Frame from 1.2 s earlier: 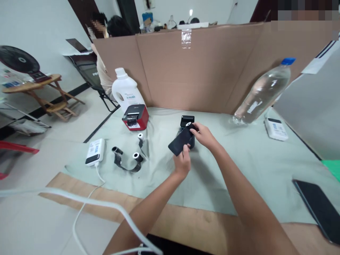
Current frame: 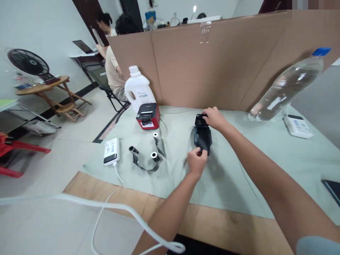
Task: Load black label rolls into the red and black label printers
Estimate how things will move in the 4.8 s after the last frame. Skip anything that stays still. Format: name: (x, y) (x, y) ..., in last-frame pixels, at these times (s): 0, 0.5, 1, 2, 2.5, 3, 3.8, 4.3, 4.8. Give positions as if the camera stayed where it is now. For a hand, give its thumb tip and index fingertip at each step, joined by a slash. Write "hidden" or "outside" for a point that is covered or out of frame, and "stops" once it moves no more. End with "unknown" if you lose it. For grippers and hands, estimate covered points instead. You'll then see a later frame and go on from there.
black label printer: (201, 132) (200, 137) (200, 136) (262, 134) stops
red and black label printer: (148, 117) (148, 117) (148, 117) (148, 117) (151, 116) (155, 114) (201, 139) stops
black label roll with white core: (203, 137) (207, 142) (210, 147) (247, 145) (274, 143) stops
left hand: (204, 151)/(199, 158) (206, 153)/(203, 160) (209, 155)/(208, 162) (213, 156)/(213, 163) (133, 117)/(136, 113) unknown
right hand: (205, 117)/(203, 115) (203, 132)/(201, 125) (192, 136)/(202, 127) (253, 128)/(271, 121) (161, 126)/(165, 114) (146, 122)/(160, 105) (203, 154)/(220, 134) stops

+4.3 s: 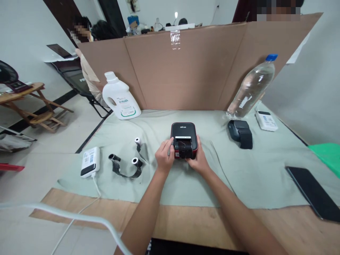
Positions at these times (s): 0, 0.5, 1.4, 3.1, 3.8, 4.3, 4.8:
red and black label printer: (184, 140) (186, 140) (185, 138) (192, 131) (192, 133) (195, 129) (187, 136)
thin black label roll: (114, 159) (114, 159) (114, 159) (114, 159) (128, 146) (142, 133) (186, 131)
black label roll with white core: (183, 148) (184, 147) (185, 148) (125, 145) (124, 142) stops
right hand: (183, 156)/(197, 134) (183, 155)/(198, 134) (183, 156)/(197, 134) (119, 139)/(119, 138) (110, 161)/(109, 159) (138, 132)/(145, 128) (189, 127)/(189, 124)

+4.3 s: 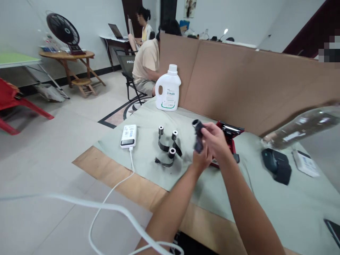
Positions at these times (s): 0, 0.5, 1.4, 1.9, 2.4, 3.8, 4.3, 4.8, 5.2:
black label printer: (274, 161) (274, 161) (274, 161) (274, 161) (274, 161) (274, 161) (274, 161) (273, 161) (240, 148)
red and black label printer: (228, 144) (223, 149) (223, 147) (222, 149) (222, 150) (178, 110) (169, 115) stops
black label roll with white core: (283, 172) (283, 172) (283, 172) (283, 172) (283, 172) (283, 172) (283, 172) (283, 177) (249, 162)
thin black label roll: (198, 130) (229, 143) (225, 151) hidden hidden hidden hidden hidden hidden
left hand: (211, 149)/(211, 143) (209, 148)/(211, 145) (219, 157)/(222, 151) (220, 158)/(224, 153) (218, 154)/(220, 142) unknown
right hand: (200, 128)/(201, 126) (235, 140)/(235, 138) (238, 131)/(238, 132) (237, 148)/(238, 142) (235, 151)/(235, 142) (178, 120)/(184, 106) (178, 123)/(182, 114) (265, 157)/(279, 156) (236, 144)/(246, 140)

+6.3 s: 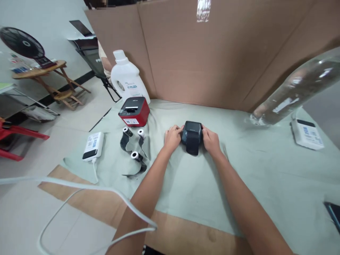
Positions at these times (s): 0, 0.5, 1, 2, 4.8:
black label roll with white core: (141, 134) (141, 134) (141, 134) (141, 134) (154, 127)
right hand: (204, 129)/(200, 126) (204, 130)/(199, 127) (203, 131)/(199, 127) (201, 125)/(199, 127) (154, 124)/(160, 120)

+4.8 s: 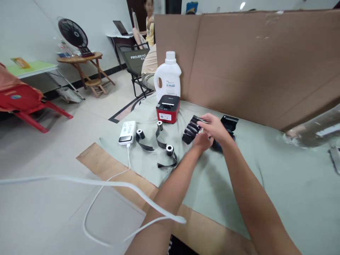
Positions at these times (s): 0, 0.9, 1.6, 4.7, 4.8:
black label printer: hidden (225, 134) (222, 135) (301, 158) (301, 158)
red and black label printer: (168, 109) (168, 109) (168, 109) (176, 109) (185, 109)
black label roll with white core: (194, 125) (227, 137) (224, 140) (314, 166) (314, 166)
right hand: (195, 123)/(198, 120) (230, 130)/(227, 128) (226, 134)/(226, 130) unknown

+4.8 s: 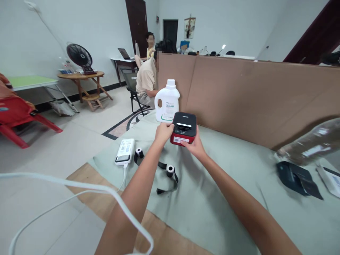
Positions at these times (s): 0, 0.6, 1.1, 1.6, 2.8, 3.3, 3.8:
red and black label printer: (184, 129) (227, 165) (227, 167) (228, 165) (230, 152) (230, 158) (230, 163)
thin black label roll: hidden hidden hidden (230, 162) (172, 139) (175, 142) (175, 142)
black label roll with white core: (160, 145) (160, 145) (160, 145) (160, 145) (160, 145) (158, 144) (249, 147)
left hand: (172, 127)/(175, 130) (216, 160)/(219, 160) (217, 160)/(216, 154) (214, 161)/(217, 160) (215, 157)/(218, 154) unknown
right hand: (180, 141)/(194, 123) (225, 180)/(241, 161) (250, 175)/(249, 159) (232, 157)/(224, 156) (168, 139)/(171, 135) (158, 145)/(155, 142) (249, 149)/(244, 145)

